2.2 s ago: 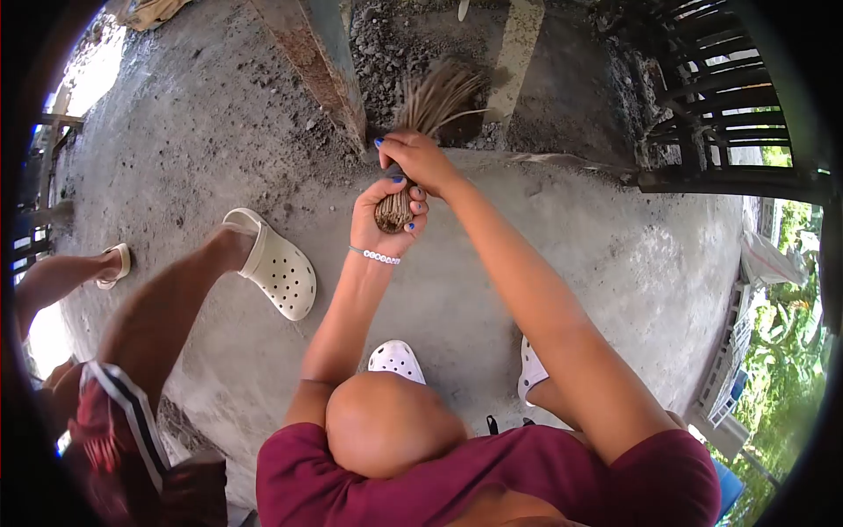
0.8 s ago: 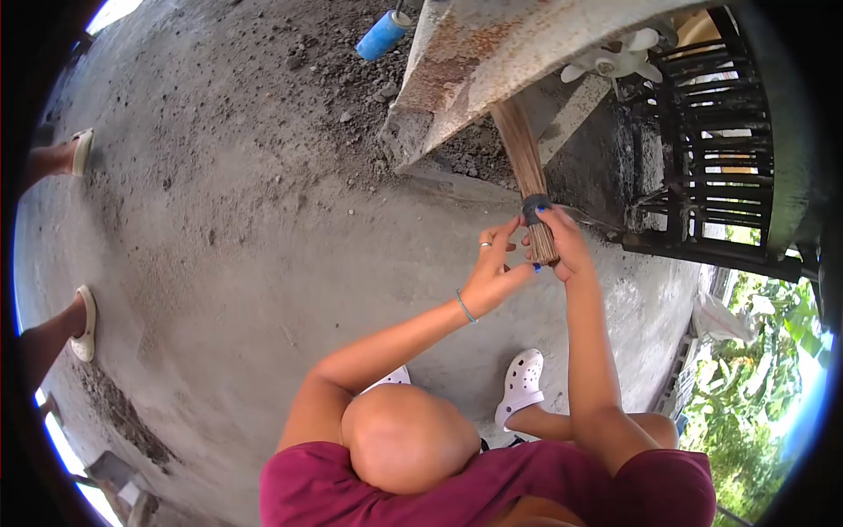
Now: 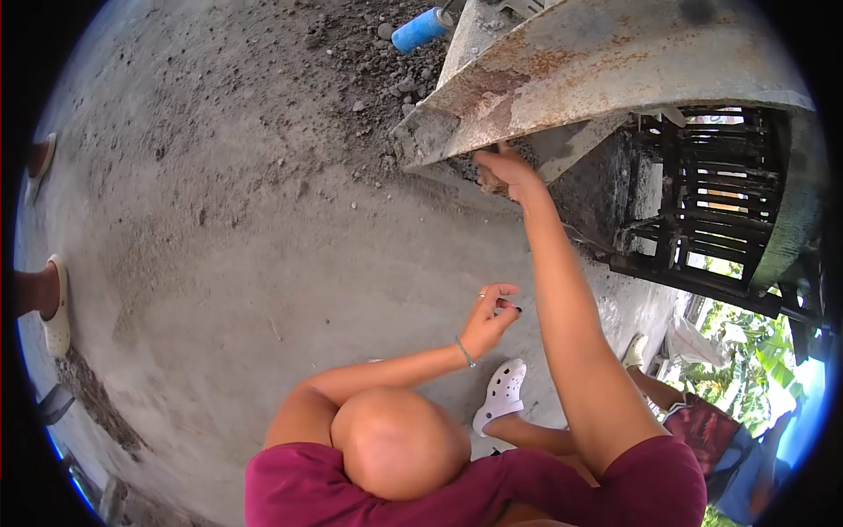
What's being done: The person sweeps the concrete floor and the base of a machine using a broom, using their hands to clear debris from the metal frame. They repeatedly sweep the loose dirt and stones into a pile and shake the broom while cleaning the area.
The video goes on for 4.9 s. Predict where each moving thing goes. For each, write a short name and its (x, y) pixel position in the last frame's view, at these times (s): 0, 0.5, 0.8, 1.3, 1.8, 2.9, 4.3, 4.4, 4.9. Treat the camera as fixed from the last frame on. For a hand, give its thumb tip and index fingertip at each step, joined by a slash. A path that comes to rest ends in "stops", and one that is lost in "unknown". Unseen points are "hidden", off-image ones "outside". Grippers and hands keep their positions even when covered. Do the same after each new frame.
stick broom with black band: (491, 161) (485, 187) (529, 198) (529, 218) (522, 246) (557, 231) (543, 181) (544, 170) (483, 168)
left hand: (512, 312)/(514, 292) (492, 282)/(479, 257) (542, 262)/(516, 222) (540, 266)/(527, 244) (548, 318)/(517, 270) (565, 259)/(595, 247) outside outside outside
right hand: (474, 156)/(492, 139) (489, 235)/(495, 203) (533, 260)/(543, 220) (535, 276)/(553, 231) (552, 301)/(549, 261) (587, 309)/(586, 256) (517, 236)/(550, 199) (516, 221)/(551, 189) (486, 214)/(493, 173)

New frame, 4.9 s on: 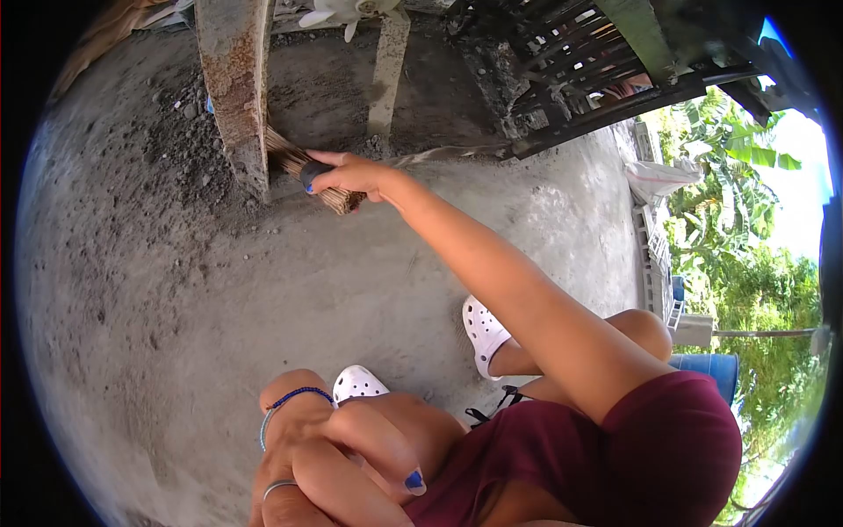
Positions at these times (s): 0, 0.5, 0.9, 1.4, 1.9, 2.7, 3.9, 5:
stick broom with black band: (294, 158) (333, 114) (312, 150) (277, 146) (332, 102) (305, 143) (314, 137) (447, 192)
left hand: outside outside outside outside (305, 525)/(207, 521) (106, 396)/(101, 406) (124, 351)/(133, 368) (157, 348)/(163, 359)
right hand: (314, 191)/(313, 155) (324, 159)/(348, 127) (344, 188)/(340, 147) (290, 182)/(292, 147) (313, 128)/(338, 109) (277, 123)/(285, 112) (313, 151)/(308, 117) (554, 257)/(521, 202)

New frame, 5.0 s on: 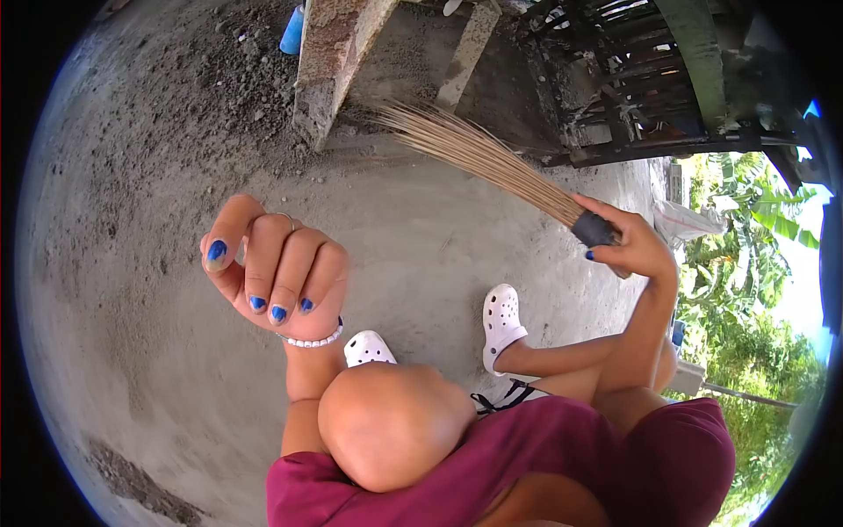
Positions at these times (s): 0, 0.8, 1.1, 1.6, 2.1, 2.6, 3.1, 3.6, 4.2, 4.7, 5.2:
stick broom with black band: (516, 177) (537, 165) (543, 159) (566, 145) (535, 174) (524, 224) (478, 225) (591, 153) (566, 130) (552, 120) (528, 78)
left hand: (208, 244)/(215, 258) (222, 220)/(229, 228) (280, 196)/(297, 214) (308, 184)/(324, 197) (305, 177)/(320, 188) (283, 177)/(302, 189) (270, 196)/(291, 213) (242, 217)/(258, 234) (275, 193)/(293, 213) (302, 187)/(323, 201) (369, 198)/(394, 216)
right hand: (601, 258)/(581, 202) (569, 200)/(563, 173) (555, 180)/(557, 166) (579, 184)/(583, 164) (546, 218)/(552, 197) (584, 326)/(580, 267) (559, 341)/(545, 273) (617, 213)/(621, 180) (583, 169)/(580, 153) (570, 171)/(574, 146) (515, 86)/(521, 81)

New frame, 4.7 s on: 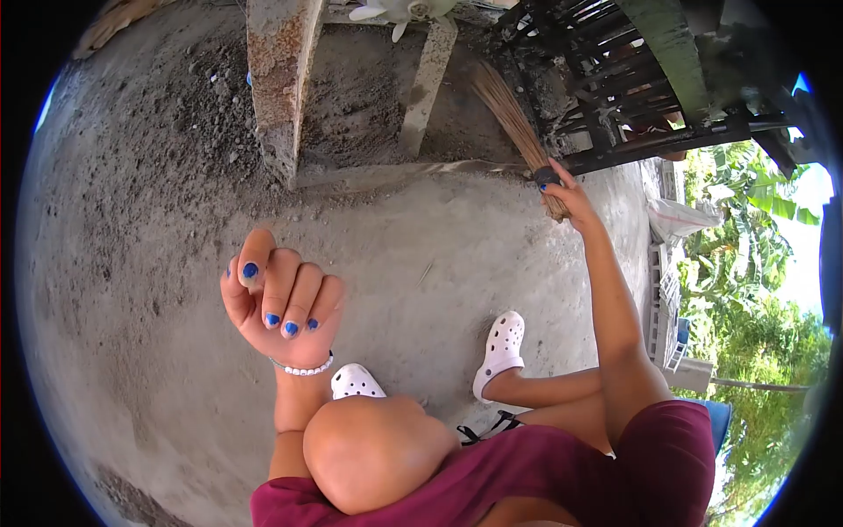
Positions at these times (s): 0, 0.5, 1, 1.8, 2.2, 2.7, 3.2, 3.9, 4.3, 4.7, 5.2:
stick broom with black band: (523, 136) (499, 92) (509, 91) (446, 98) (407, 83) (449, 96) (462, 78) (470, 130) (509, 159) (508, 167) (525, 173)
left hand: (232, 262)/(247, 277) (302, 260)/(323, 277) (349, 240)/(368, 255) (395, 246)/(412, 259) (392, 257)/(412, 271) (405, 252)/(424, 267) (413, 261)/(432, 273) (420, 264)/(435, 279) (430, 262)/(445, 278) (431, 262)/(445, 278) (416, 263)/(431, 281)
right hand: (545, 187)/(549, 160) (487, 103)/(494, 96) (505, 114)/(516, 105) (471, 128)/(465, 97) (442, 125)/(436, 98) (463, 129)/(466, 103) (468, 106)/(476, 82) (514, 177)/(508, 143) (522, 199)/(530, 181) (526, 205)/(528, 189) (549, 219)/(552, 199)

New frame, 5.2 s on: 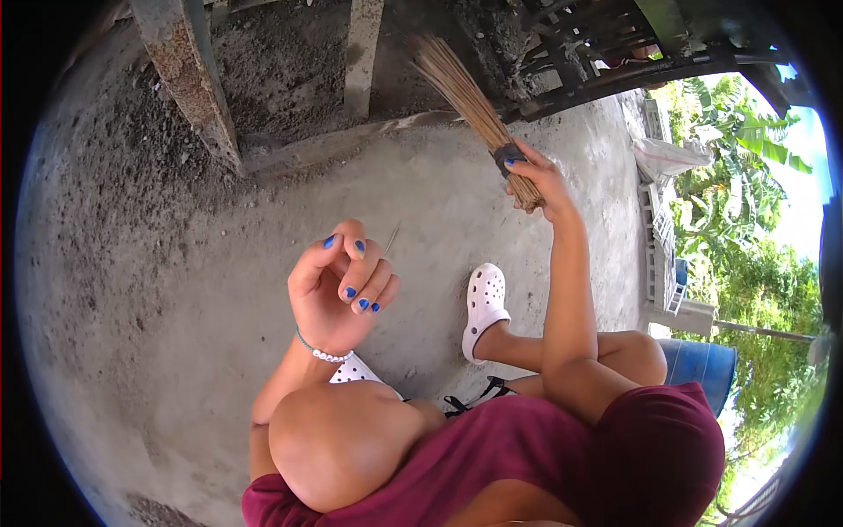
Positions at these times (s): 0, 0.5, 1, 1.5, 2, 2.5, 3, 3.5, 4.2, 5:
stick broom with black band: (479, 116) (484, 103) (473, 72) (449, 78) (378, 112) (236, 327) (150, 391) (92, 197) (102, 125) (82, 134)
left hand: (333, 236)/(348, 255) (327, 234)/(339, 251) (349, 235)/(361, 253) (342, 252)/(358, 268) (296, 312)/(321, 316) unknown
right hand: (512, 163)/(516, 141) (513, 147)/(517, 124) (494, 111)/(497, 93) (473, 110)/(470, 82) (326, 138)/(336, 143) (226, 492)/(211, 453) (220, 471)/(206, 460) (117, 267)/(127, 248) (99, 183)/(112, 173) (78, 245)/(105, 201)

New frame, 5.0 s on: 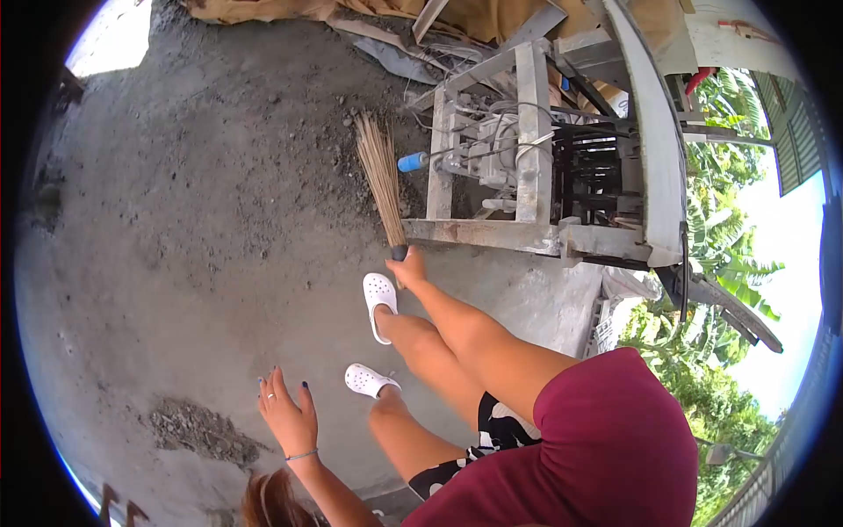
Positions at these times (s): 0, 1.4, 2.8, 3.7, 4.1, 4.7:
stick broom with black band: (386, 200) (370, 228) (410, 199) (407, 174) (394, 171) (358, 179)
left hand: (301, 392)/(279, 374) (296, 164)/(304, 167) (289, 168)/(290, 166) (306, 184)/(309, 184) (327, 176)/(326, 174) (357, 196)/(347, 202)
right hand: (389, 263)/(405, 252) (336, 265)/(355, 263) (385, 196)/(394, 207) (393, 174)/(395, 177) (377, 205)/(391, 207) (328, 214)/(342, 218)

